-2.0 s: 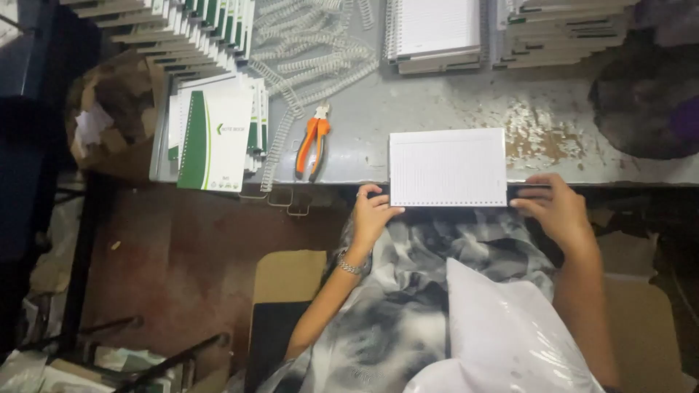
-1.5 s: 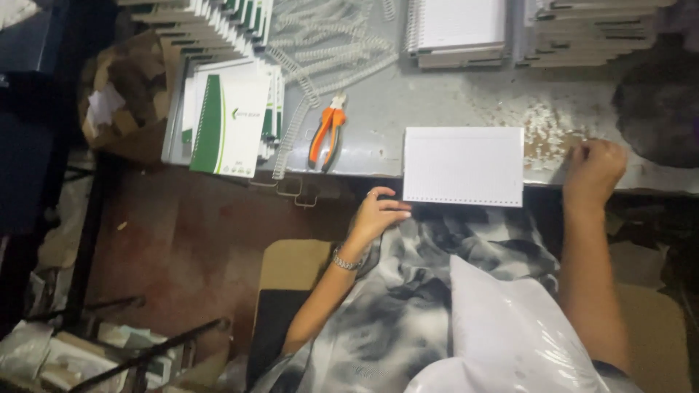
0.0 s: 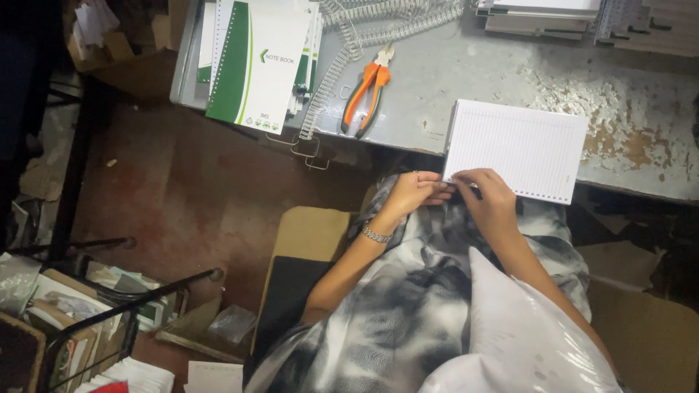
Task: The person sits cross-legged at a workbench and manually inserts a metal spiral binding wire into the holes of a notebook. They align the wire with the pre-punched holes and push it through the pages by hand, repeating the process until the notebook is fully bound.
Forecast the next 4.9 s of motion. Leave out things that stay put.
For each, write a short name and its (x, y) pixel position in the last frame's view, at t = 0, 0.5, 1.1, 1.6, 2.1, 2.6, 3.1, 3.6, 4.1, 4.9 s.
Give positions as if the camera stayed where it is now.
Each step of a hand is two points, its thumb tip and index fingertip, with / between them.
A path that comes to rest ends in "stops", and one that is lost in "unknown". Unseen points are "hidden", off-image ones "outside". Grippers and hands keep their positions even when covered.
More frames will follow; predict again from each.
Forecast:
left hand: (447, 186)/(443, 179) (446, 186)/(439, 179) (444, 186)/(439, 179) (436, 187)/(439, 178) (436, 186)/(440, 179) (435, 187)/(440, 179) (441, 192)/(438, 179) (528, 226)/(528, 216) (556, 215)/(540, 198) (554, 216)/(542, 200)
right hand: (456, 180)/(457, 177) (458, 179)/(457, 176) (458, 178)/(457, 174) (458, 174)/(456, 171) (458, 177)/(458, 173) (458, 177)/(456, 172) (473, 179)/(473, 176) (597, 202)/(598, 200) (592, 201)/(595, 201) (580, 201)/(584, 197)

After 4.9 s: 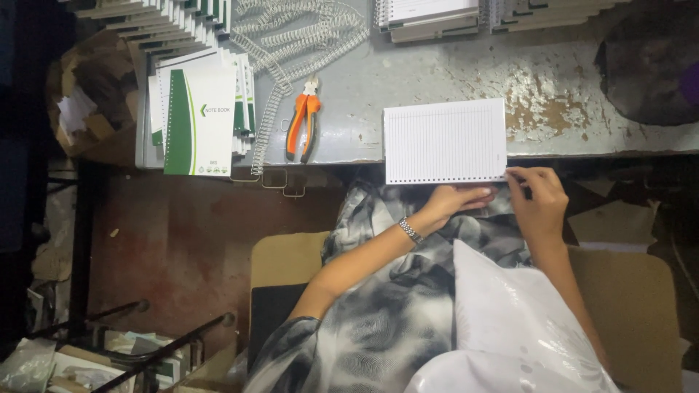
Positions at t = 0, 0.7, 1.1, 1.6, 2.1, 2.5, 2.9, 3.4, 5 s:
left hand: (492, 194)/(483, 182) (422, 211)/(431, 212) (300, 134)/(299, 128) (307, 29)/(312, 7) (322, 39)/(321, 23) (309, 22)/(310, 4) outside outside outside
right hand: (509, 176)/(509, 171) (566, 106)/(567, 94) (561, 104)/(568, 93) (573, 100)/(573, 91) (578, 105)/(572, 92) (575, 106)/(569, 96) (575, 106)/(566, 98) (575, 101)/(568, 94) (578, 102)/(574, 94)

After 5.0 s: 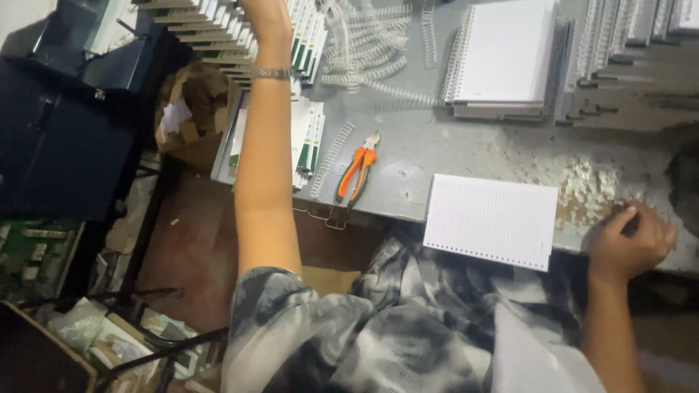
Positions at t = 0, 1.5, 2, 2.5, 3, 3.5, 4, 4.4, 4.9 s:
bunch of white spiral binding wires: (339, 24) hidden (340, 11) (356, 14) (365, 11) (362, 3) (359, 11) (369, 10) (376, 6)
right hand: (636, 213)/(632, 204) (361, 115)/(369, 51) (343, 32)/(345, 25) (348, 15)/(353, 14) (343, 9)/(351, 10) (349, 2)/outside (335, 14)/(355, 6) outside/(365, 8) outside/(364, 8)

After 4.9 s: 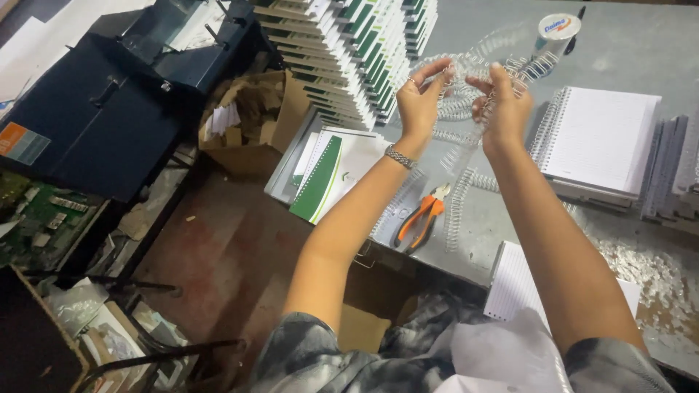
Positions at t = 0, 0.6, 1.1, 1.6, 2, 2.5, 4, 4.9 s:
bunch of white spiral binding wires: (505, 79) (509, 103) (557, 215) (653, 312) (693, 318) outside outside outside
white spiral binding wire: hidden hidden (462, 186) (532, 238) (522, 247) (433, 167) (445, 146) (431, 134)
left hand: (454, 72)/(448, 61) (448, 91)/(455, 84) (490, 214)/(499, 194) (560, 272)/(568, 258) (532, 260)/(530, 239) (429, 167)/(431, 151) (437, 141)/(439, 143) (449, 147)/(469, 140)
right hand: (491, 66)/(491, 78) (495, 84)/(496, 95) (535, 197)/(540, 202) (628, 287)/(629, 278) (687, 290)/(679, 292) outside outside outside

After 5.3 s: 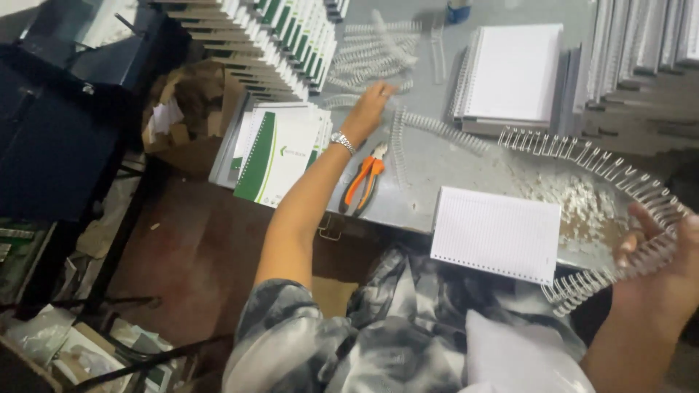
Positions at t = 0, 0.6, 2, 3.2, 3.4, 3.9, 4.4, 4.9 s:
bunch of white spiral binding wires: (661, 213) (658, 217) (663, 231) (677, 253) (674, 251) (683, 258) (684, 264) (677, 256)
white spiral binding wire: hidden hidden hidden hidden (393, 48) (392, 25) (395, 16) (401, 34)
white spiral binding wire: (352, 100) (352, 100) (365, 86) hidden hidden hidden hidden hidden
white spiral binding wire: (398, 147) (397, 148) (380, 83) hidden hidden hidden hidden hidden
white spiral binding wire: (446, 129) (446, 129) (410, 93) hidden hidden hidden hidden hidden
left hand: (369, 107)/(397, 87) (406, 121)/(388, 126) (376, 73)/(385, 83) (369, 49)/(378, 35) (365, 37)/(378, 17) (398, 23)/(379, 16) (396, 27)/(385, 13) (394, 21)/(389, 14)
right hand: (689, 217)/(659, 211) (684, 220)/(639, 212) (694, 238)/(670, 232) outside/(683, 245) outside/(683, 246) outside/(686, 249) outside/(686, 252) outside/(679, 244)

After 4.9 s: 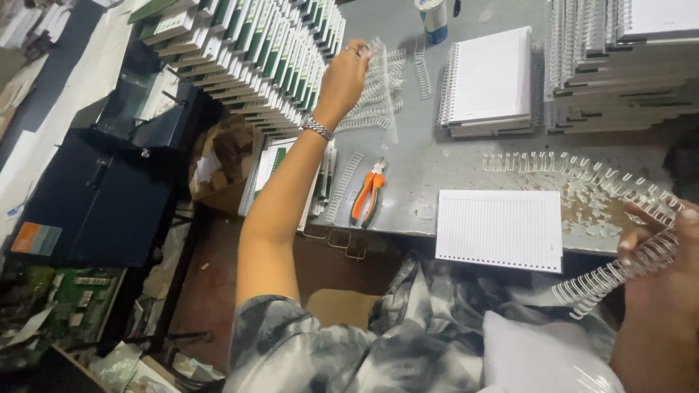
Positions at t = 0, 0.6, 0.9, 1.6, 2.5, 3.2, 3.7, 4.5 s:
bunch of white spiral binding wires: (657, 216) (632, 168) (638, 167) (654, 174) stops
white spiral binding wire: (377, 60) (382, 58) (383, 62) (441, 121) (466, 225) (469, 240) (457, 263) (438, 276)
left hand: (367, 51)/(365, 46) (376, 61)/(372, 47) (377, 68)/(374, 54) (435, 126)/(441, 106) (470, 228)/(487, 216) (474, 246)/(492, 240) (479, 259)/(493, 283) (489, 282)/(477, 300)
right hand: (684, 211)/(667, 206) (618, 152)/(617, 162) (629, 153)/(648, 155) (469, 169)/(499, 115) (506, 232)/(520, 211) (522, 238)/(530, 210) (518, 260)/(517, 234) (515, 285)/(511, 282)

